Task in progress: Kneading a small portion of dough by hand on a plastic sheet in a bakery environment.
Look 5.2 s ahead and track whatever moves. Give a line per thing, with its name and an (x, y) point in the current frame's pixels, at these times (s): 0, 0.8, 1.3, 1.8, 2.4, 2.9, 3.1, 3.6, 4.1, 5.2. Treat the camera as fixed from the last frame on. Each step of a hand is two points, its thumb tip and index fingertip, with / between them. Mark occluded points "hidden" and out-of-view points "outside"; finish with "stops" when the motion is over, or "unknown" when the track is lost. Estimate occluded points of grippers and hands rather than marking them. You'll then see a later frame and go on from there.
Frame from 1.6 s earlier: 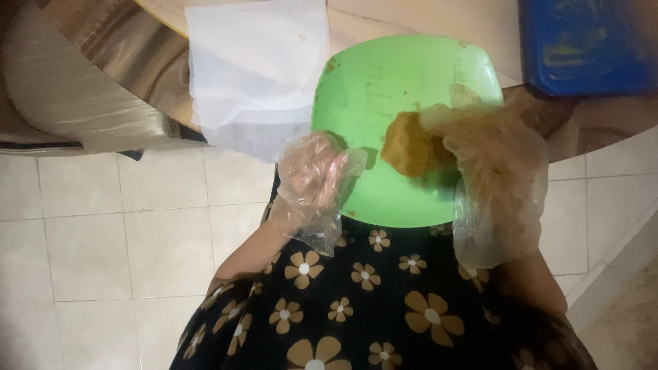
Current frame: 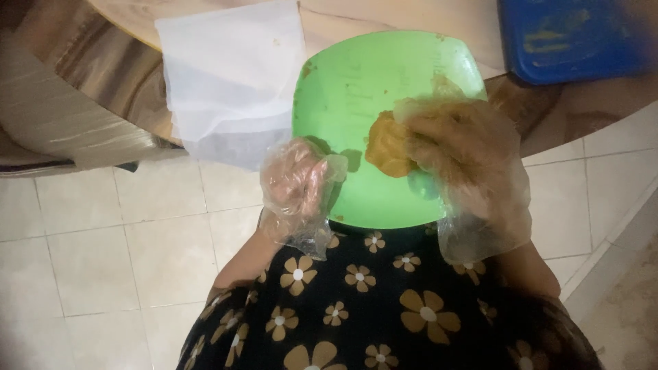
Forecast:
orange-brown dough lump: (396, 144) (397, 145) (399, 142) (401, 144) (399, 144) (398, 143) (400, 143) (395, 148) (398, 153) (441, 123)
left hand: (350, 149)/(333, 160) (350, 147)/(340, 149) (348, 146)/(332, 153) (350, 150)/(334, 152) (351, 150)/(336, 151) (347, 149)/(333, 152) (328, 170)/(324, 170) (337, 149)/(331, 149) (318, 153)/(323, 156) (356, 151)/(336, 151)
right hand: (411, 152)/(413, 143) (396, 166)/(403, 170) (444, 149)/(445, 145) (403, 145)/(410, 116) (383, 172)/(405, 137) (385, 169)/(403, 139) (387, 170)/(398, 127) (364, 194)/(371, 149) (375, 159)/(402, 160) (411, 134)/(403, 121)

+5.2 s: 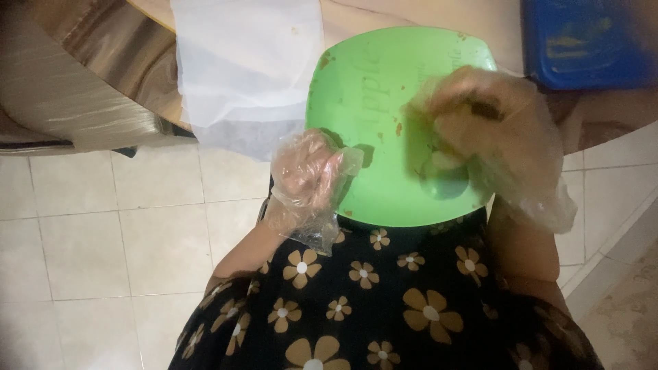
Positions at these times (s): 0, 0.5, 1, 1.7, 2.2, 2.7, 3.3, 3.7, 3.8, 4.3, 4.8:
orange-brown dough lump: (458, 121) (455, 123) (415, 137) (413, 136) (398, 138) (402, 136) (402, 148) (420, 167) (423, 170) (413, 133) (406, 140)
left hand: (366, 147)/(348, 145) (361, 146)/(350, 147) (356, 150)/(349, 147) (363, 144)/(348, 145) (332, 143)/(337, 145) (323, 146)/(317, 147) (316, 139)/(333, 139) (338, 133)/(350, 145) (349, 140)/(342, 144) (359, 142)/(344, 139) (350, 139)/(347, 143)
right hand: (426, 132)/(418, 118) (455, 95)/(438, 64) (406, 127)/(400, 113) (416, 122)/(438, 165) (419, 142)/(427, 167) (389, 172)/(405, 129) (384, 173)/(370, 150) (404, 185)/(436, 189) (404, 193)/(435, 195) (404, 164)/(386, 138) (388, 110)/(399, 123)

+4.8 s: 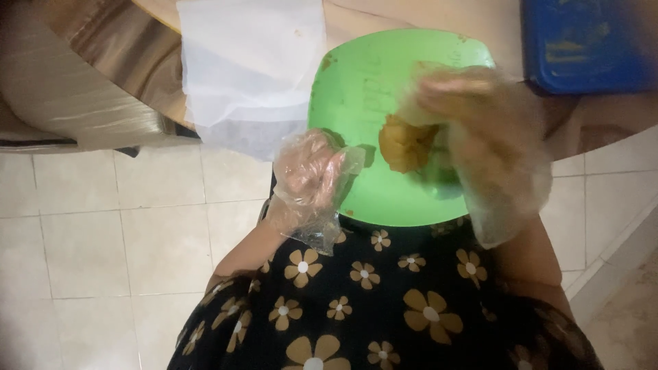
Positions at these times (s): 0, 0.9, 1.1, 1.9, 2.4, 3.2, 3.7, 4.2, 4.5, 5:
orange-brown dough lump: (407, 143) (412, 148) (410, 146) (411, 154) (418, 162) (413, 141) (412, 145) (411, 142) (404, 141) (410, 140)
left hand: (352, 141)/(349, 145) (334, 138)/(338, 144) (333, 138)/(339, 153) (323, 147)/(320, 148) (322, 137)/(364, 143) (343, 138)/(345, 143) (321, 148)/(307, 151) (318, 144)/(306, 154) (329, 141)/(346, 149) (338, 153)/(336, 155)
right hand: (390, 113)/(400, 126) (409, 161)/(422, 180) (433, 160)/(458, 187) (381, 196)/(370, 130) (391, 172)/(395, 157) (391, 139)/(376, 132) (432, 141)/(409, 123) (426, 156)/(427, 171) (424, 144)/(435, 176) (438, 126)/(437, 115)

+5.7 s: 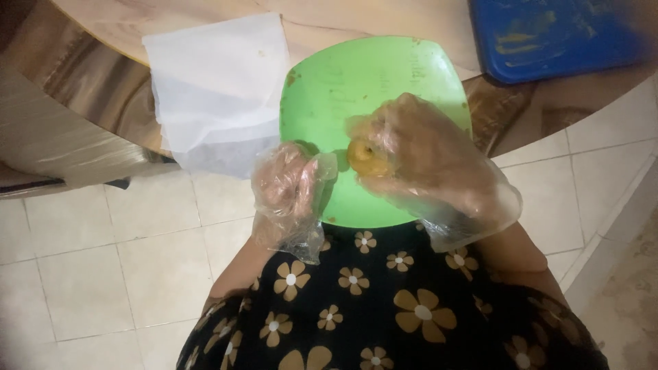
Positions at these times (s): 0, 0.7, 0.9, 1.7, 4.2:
orange-brown dough lump: (374, 155) (375, 161) (376, 166) (378, 142) (372, 146)
left hand: (307, 148)/(322, 158) (295, 146)/(303, 159) (297, 151)/(311, 157) (304, 148)/(313, 151) (289, 158)/(287, 168)
right hand: (350, 169)/(363, 162) (361, 200)/(342, 160) (361, 188)/(375, 187) (352, 133)/(346, 120) (370, 179)/(334, 126)

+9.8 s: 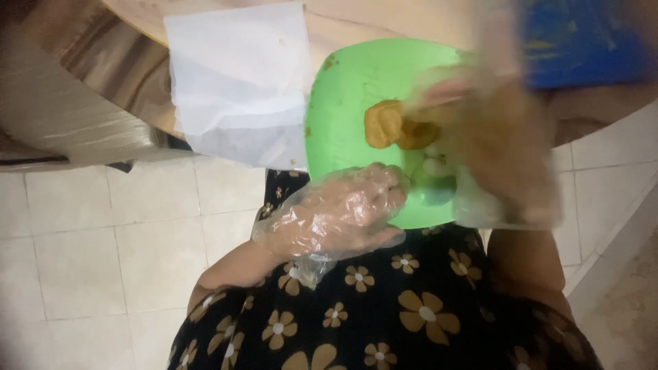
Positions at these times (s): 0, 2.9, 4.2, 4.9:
orange-brown dough lump: (390, 124) (400, 125) (397, 131) (403, 148)
left hand: (394, 209)/(400, 175) (395, 212)/(388, 186) (374, 179)/(380, 170) (409, 224)/(387, 187)
right hand: (448, 91)/(454, 70) (405, 147)/(391, 136) (382, 128)/(380, 110) (393, 176)/(381, 150)

